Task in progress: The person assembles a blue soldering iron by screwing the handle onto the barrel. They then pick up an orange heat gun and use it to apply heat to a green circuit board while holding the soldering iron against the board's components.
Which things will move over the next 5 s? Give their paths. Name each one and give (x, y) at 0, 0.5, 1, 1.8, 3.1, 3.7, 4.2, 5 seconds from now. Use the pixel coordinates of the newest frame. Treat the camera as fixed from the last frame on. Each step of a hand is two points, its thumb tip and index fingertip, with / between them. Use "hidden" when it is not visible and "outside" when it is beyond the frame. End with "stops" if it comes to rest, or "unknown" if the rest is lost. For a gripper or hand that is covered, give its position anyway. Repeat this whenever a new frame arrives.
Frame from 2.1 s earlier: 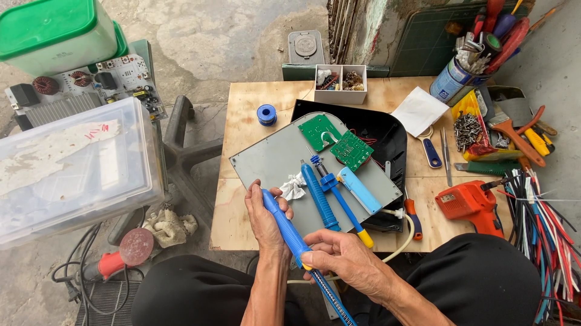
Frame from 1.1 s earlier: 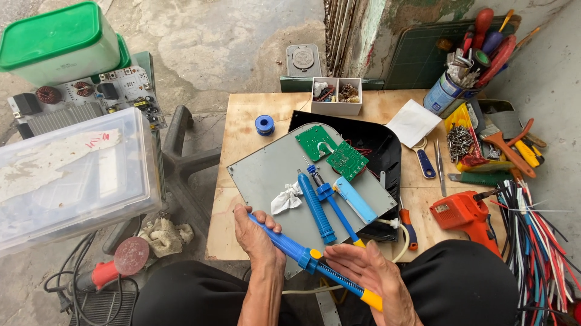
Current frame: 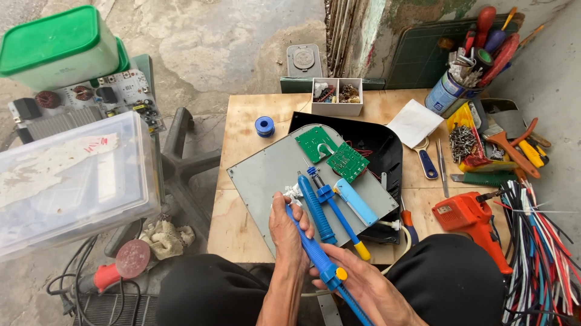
blue desoldering pump with yellow cap: (327, 270) (318, 259) (311, 261) (311, 261) (325, 262) (323, 268) (318, 261) (317, 263)
left hand: (277, 193)/(289, 200) (273, 190)/(289, 193) (269, 192)/(286, 195) (267, 194)/(274, 188) (270, 206)/(282, 206) (276, 202)/(288, 203) (271, 197)/(271, 191) (268, 198)/(270, 194)
right hand: (349, 250)/(318, 248) (324, 255)/(307, 257) (314, 264)/(303, 268) (315, 263)/(301, 263) (368, 243)/(326, 247) (339, 246)/(314, 245) (331, 244)/(312, 266) (316, 265)/(307, 266)

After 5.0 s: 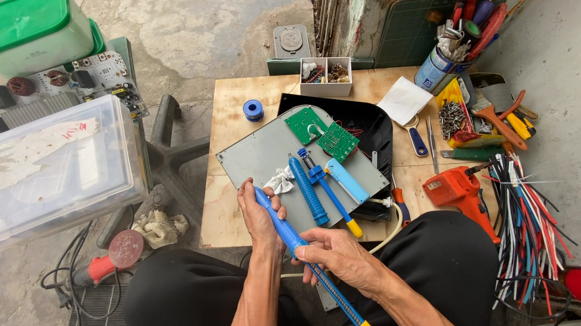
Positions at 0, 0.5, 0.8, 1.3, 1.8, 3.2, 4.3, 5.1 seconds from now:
blue desoldering pump with yellow cap: (299, 247) (298, 247) (298, 247) (297, 247) (298, 251) (313, 256) (273, 230) (297, 237)
left hand: (249, 185)/(252, 181) (249, 186)/(251, 181) (249, 186)/(251, 181) (248, 186)/(251, 179) (237, 184)/(258, 176) (267, 233)/(265, 226) (208, 183)/(214, 179) (243, 190)/(251, 193)
right hand: (295, 249)/(288, 250) (295, 249)/(288, 249) (295, 248)/(287, 250) (293, 248)/(288, 247) (304, 262)/(298, 244) (312, 271)/(313, 246) (320, 226)/(304, 225) (303, 219)/(298, 231)

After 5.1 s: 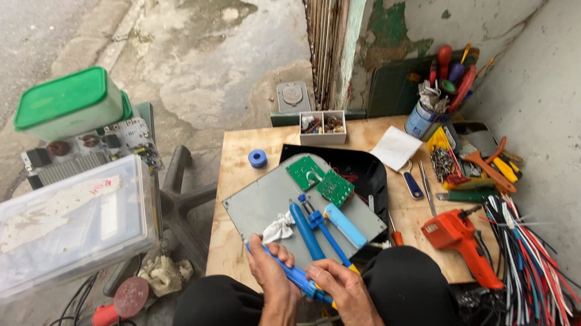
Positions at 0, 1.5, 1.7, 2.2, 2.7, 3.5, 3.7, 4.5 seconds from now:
blue desoldering pump with yellow cap: (308, 286) (263, 220) (270, 211) (290, 207) (276, 214) (208, 218) (210, 225) (206, 217)
orange soldering gun: (451, 231) (455, 238) (455, 237) outside (522, 139) (382, 118) stops
left hand: (257, 240)/(264, 243) (294, 220)/(275, 212) (298, 218)/(276, 207) (309, 214)/(301, 204) (260, 207)/(285, 197) (209, 207)/(237, 199) (218, 207)/(240, 199) (216, 206)/(226, 197)
right hand: (313, 269)/(308, 281) (446, 258)/(476, 233) (453, 255)/(476, 227) (536, 207)/(565, 156) (466, 148)/(463, 140) (367, 140)/(377, 150) stops

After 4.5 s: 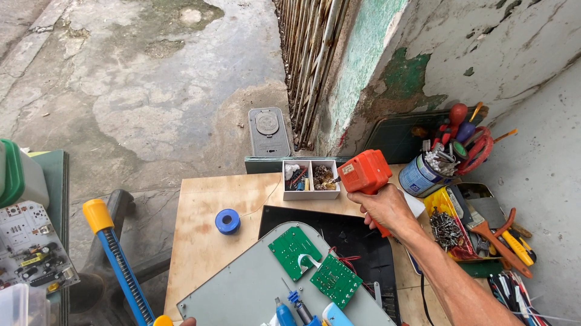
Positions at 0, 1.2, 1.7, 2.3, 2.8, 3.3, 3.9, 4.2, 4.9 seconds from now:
blue desoldering pump with yellow cap: (145, 317) (240, 235) (288, 216) (210, 274) (193, 306) (187, 307) (207, 291) (201, 298) (197, 300)
orange soldering gun: (366, 174) (399, 258) (401, 256) (412, 259) (515, 289) (494, 305) (392, 312) (388, 312) (381, 303)
left hand: (161, 299)/(176, 276) (267, 241)/(260, 232) (307, 224)/(285, 231) (229, 271)/(225, 279) (216, 298)/(210, 309) (212, 286)/(199, 294) (230, 273)/(220, 272) (219, 281)/(216, 279) (214, 283)/(214, 278)
right hand: (349, 197)/(361, 209) (366, 274)/(366, 263) (368, 266)/(366, 264) (376, 266)/(374, 264) (455, 268)/(459, 265) (441, 295)/(439, 299) outside/(358, 306) outside/(355, 306) (349, 319)/(350, 317)

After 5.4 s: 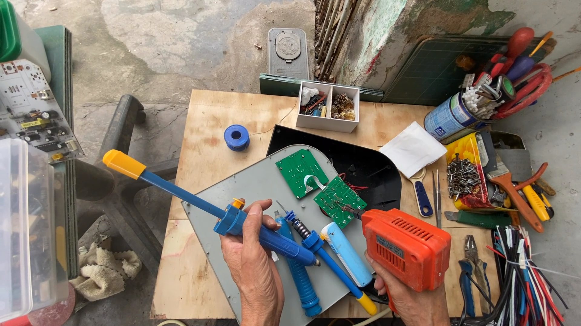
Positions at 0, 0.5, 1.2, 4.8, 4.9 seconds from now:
blue desoldering pump with yellow cap: (232, 222) (234, 212) (237, 216) (293, 117) (290, 115)
orange soldering gun: (405, 248) (397, 254) (415, 254) (475, 220) (481, 216)
left hand: (253, 208)/(255, 204) (252, 197)/(243, 189) (254, 201)/(249, 191) (300, 126)/(298, 127) (306, 120)/(306, 119)
right hand: (371, 259)/(376, 254) (376, 276)/(395, 242) (378, 261)/(403, 224) (423, 214)/(416, 212) (428, 211)/(423, 210)

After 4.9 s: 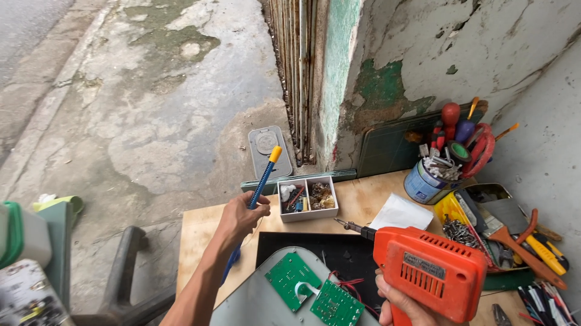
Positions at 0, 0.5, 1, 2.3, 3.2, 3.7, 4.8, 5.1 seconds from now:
blue desoldering pump with yellow cap: (251, 206) (223, 274) (221, 275) (225, 275) (210, 260) (164, 299) (202, 309) (210, 307)
orange soldering gun: (428, 272) (356, 275) (333, 279) (337, 280) (340, 278) (423, 309) outside outside
left hand: (266, 207)/(267, 206) (250, 269)/(256, 269) (247, 271)/(249, 272) (250, 271)/(250, 276) (234, 259)/(232, 249) (172, 261)/(188, 263) (206, 300)/(206, 280) (220, 289)/(209, 279)
right hand: (379, 277)/(378, 275) (321, 288)/(323, 306) (303, 294)/(304, 295) (306, 295)/(307, 294) (309, 293)/(309, 308) outside outside/(387, 324) outside

